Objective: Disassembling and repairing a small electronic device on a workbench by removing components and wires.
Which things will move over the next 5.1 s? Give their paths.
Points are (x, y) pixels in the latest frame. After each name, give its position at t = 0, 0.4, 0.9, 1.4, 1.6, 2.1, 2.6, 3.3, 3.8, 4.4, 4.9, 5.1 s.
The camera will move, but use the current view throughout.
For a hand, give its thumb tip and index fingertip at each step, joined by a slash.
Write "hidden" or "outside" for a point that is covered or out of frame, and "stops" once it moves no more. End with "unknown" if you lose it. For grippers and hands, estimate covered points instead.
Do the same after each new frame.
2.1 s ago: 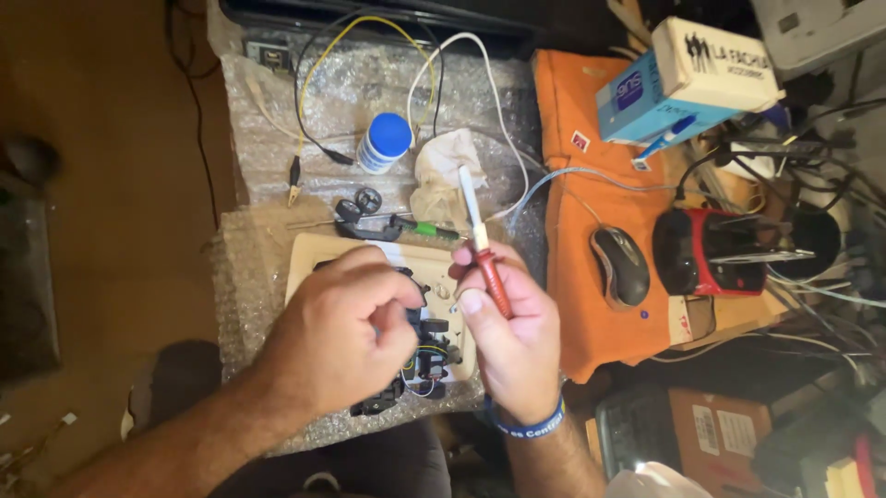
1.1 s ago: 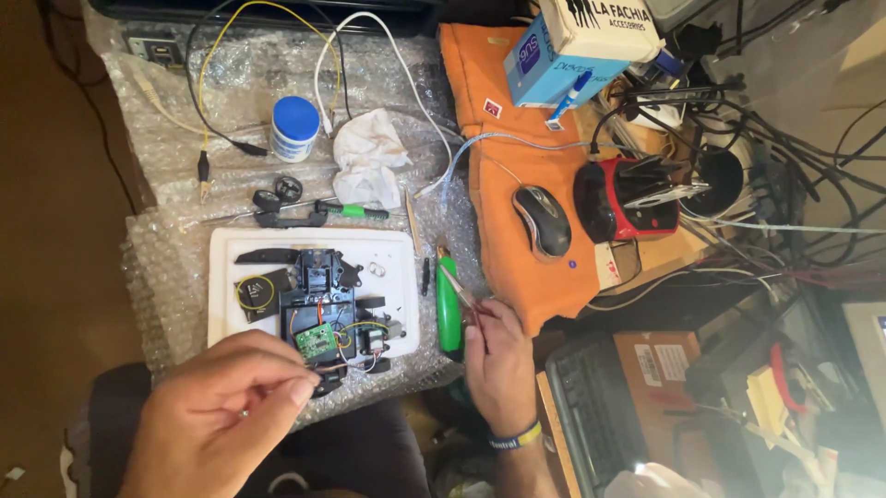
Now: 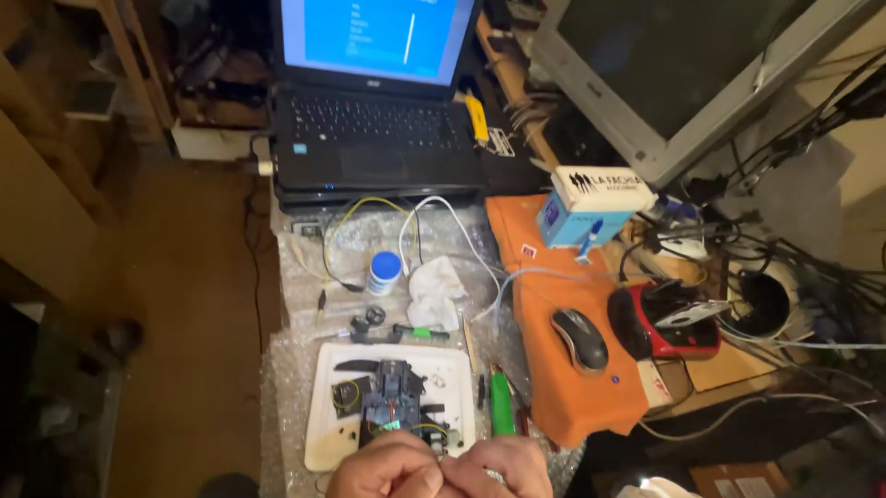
small metal wire spring: (438, 478) (452, 485) outside outside outside outside (445, 478) (447, 462) (441, 479) stops
left hand: (442, 468)/(443, 483) (445, 484)/(449, 475) outside/(462, 485) outside outside outside/(450, 496) (421, 483)/(427, 471) (431, 473)/(426, 449) outside (435, 494)/outside (438, 485)/outside (440, 489)/outside
right hand: (437, 458)/(435, 456) (457, 483)/(460, 477) outside/(473, 493) outside outside outside (466, 492)/outside (478, 467)/(473, 478) (467, 471)/(463, 482) (459, 472)/(454, 483) stops

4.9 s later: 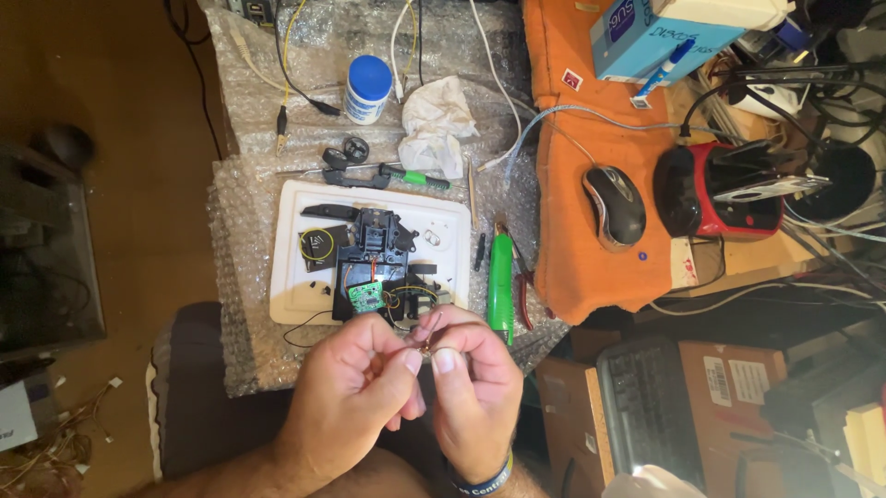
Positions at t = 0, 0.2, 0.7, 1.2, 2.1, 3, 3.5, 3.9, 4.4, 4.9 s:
small metal wire spring: (425, 349) (427, 348) (425, 346) (422, 344) (418, 356) (410, 354) (407, 335) (406, 355) (409, 367) (413, 365)
left hand: (417, 355)/(403, 375) (419, 358)/(408, 376) (415, 356)/(401, 369) (414, 354)/(396, 365) (405, 371)/(400, 353) (395, 354)/(389, 369) (398, 346)/(394, 351) (394, 346)/(391, 357) (397, 357)/(400, 363) (393, 357)/(389, 368)
right hand: (443, 350)/(436, 361) (439, 350)/(433, 358) (436, 352)/(431, 359) (433, 352)/(429, 357) (429, 364)/(426, 364) (414, 364)/(418, 362) (410, 352)/(414, 347) (419, 352)/(413, 356) (423, 360)/(418, 376) (407, 391)/(409, 386)

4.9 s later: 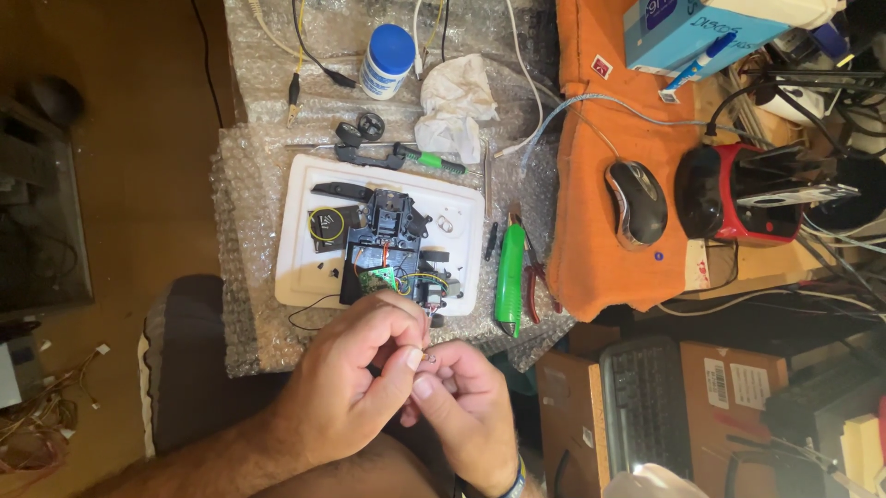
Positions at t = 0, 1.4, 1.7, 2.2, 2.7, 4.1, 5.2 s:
small metal wire spring: (426, 357) (428, 357) (425, 359) (421, 360) (379, 310) (406, 242) (410, 261)
left hand: (409, 349)/(404, 360) (413, 355)/(408, 362) (407, 351)/(405, 361) (402, 351)/(401, 364) (363, 299)/(365, 316) (381, 232)/(375, 246) (395, 249)/(401, 265)
right hand: (417, 382)/(418, 377) (423, 373)/(439, 366) (424, 373)/(439, 368) (457, 351)/(456, 330) (460, 336)/(468, 311) (421, 253)/(432, 228) (412, 271)/(428, 255)

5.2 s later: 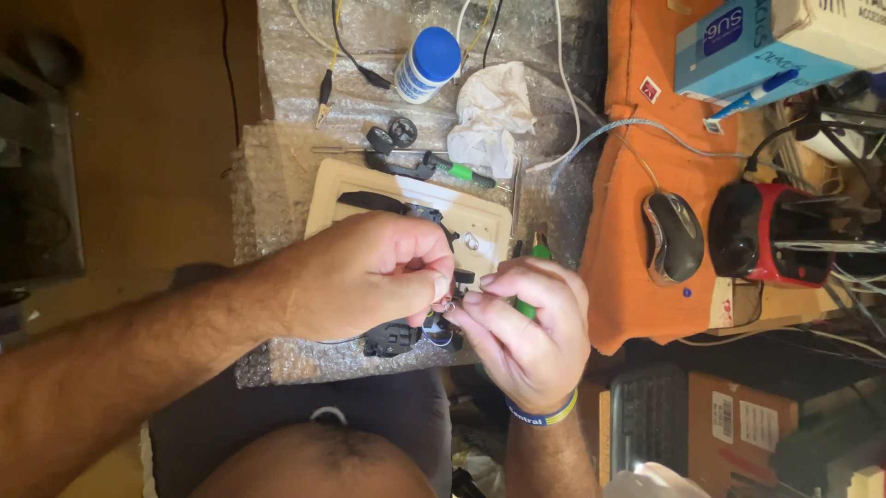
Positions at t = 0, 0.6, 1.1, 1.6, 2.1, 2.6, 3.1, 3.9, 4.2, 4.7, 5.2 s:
small metal wire spring: (450, 300) (453, 316) (447, 306) hidden hidden hidden hidden (429, 231) stops
left hand: (435, 286)/(438, 302) (430, 303)/(440, 323) (422, 298)/(422, 314) (417, 218)/(406, 226) (430, 190)/(398, 206) (439, 191)/(419, 208) (435, 190)/(413, 209) (420, 208)/(406, 224) (431, 196)/(401, 213) (423, 198)/(397, 221) (421, 197)/(395, 221)
right hand: (450, 309)/(470, 297) (453, 326)/(464, 315) (465, 313)/(481, 284) (494, 261)/(501, 239) (493, 242)/(498, 223) (466, 234)/(466, 221) (441, 225)/(441, 225) (442, 232)/(446, 230) (444, 229)/(451, 225) (441, 233)/(447, 229) (447, 225)/(449, 228)

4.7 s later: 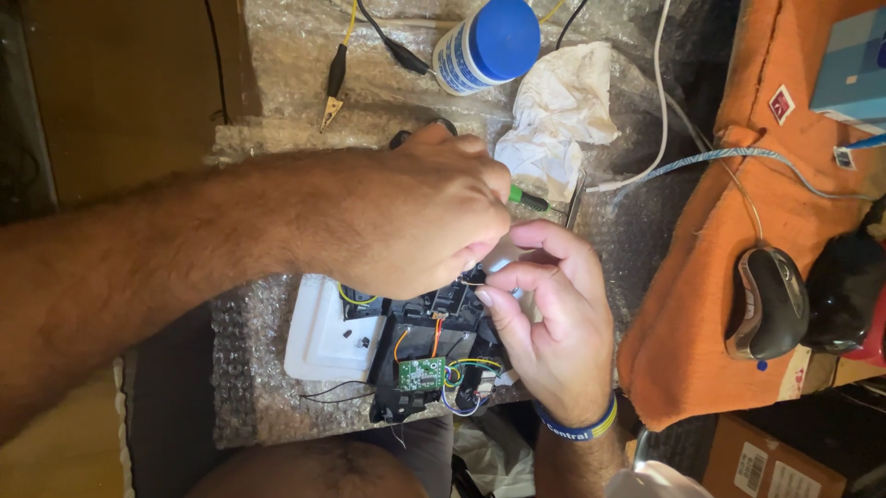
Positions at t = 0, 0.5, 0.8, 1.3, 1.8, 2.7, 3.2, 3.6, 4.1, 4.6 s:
small metal wire spring: (471, 284) (474, 278) (471, 279) (471, 275) hidden hidden hidden hidden (444, 282) (443, 282)
left hand: (466, 233)/(430, 263) (464, 233)/(427, 262) (471, 249)/(435, 265) (443, 253)/(442, 261) (451, 254)/(460, 248) (437, 246)/(433, 262) (438, 247)/(435, 265) (435, 238)/(427, 259) (416, 226)/(391, 251) (374, 279)/(363, 301)
right hand: (486, 288)/(493, 277) (498, 284)/(497, 277) (496, 284)/(491, 280) (488, 276)/(486, 274) (486, 279)/(486, 272) (475, 282)/(483, 275) stops

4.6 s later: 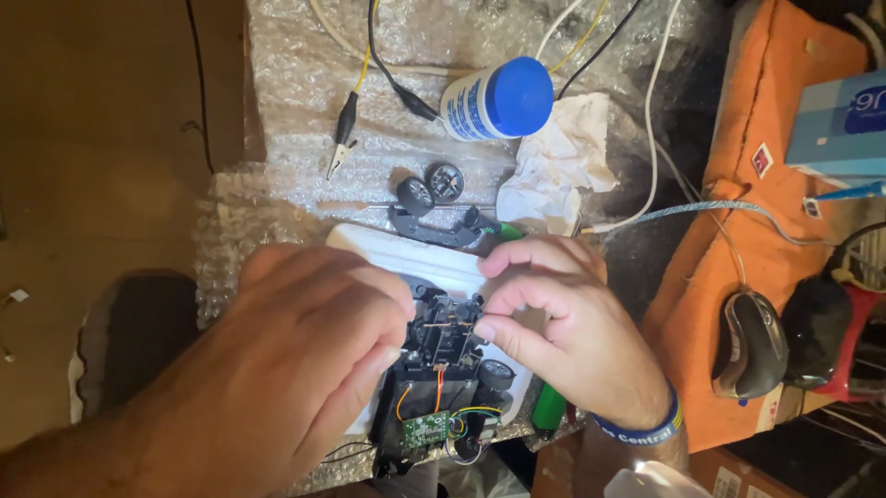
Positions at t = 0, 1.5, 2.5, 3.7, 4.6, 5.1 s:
small metal wire spring: (446, 324) outside (471, 473) (466, 436) (451, 329) (455, 323)
left hand: (391, 338)/(378, 359) outside outside (444, 480)/(421, 494) (402, 348)/(413, 350) (413, 355)/(408, 369)
right hand: (478, 324)/(495, 325) outside (478, 496)/(472, 469) (470, 450)/(480, 428) (482, 341)/(516, 318) (477, 330)/(507, 300)

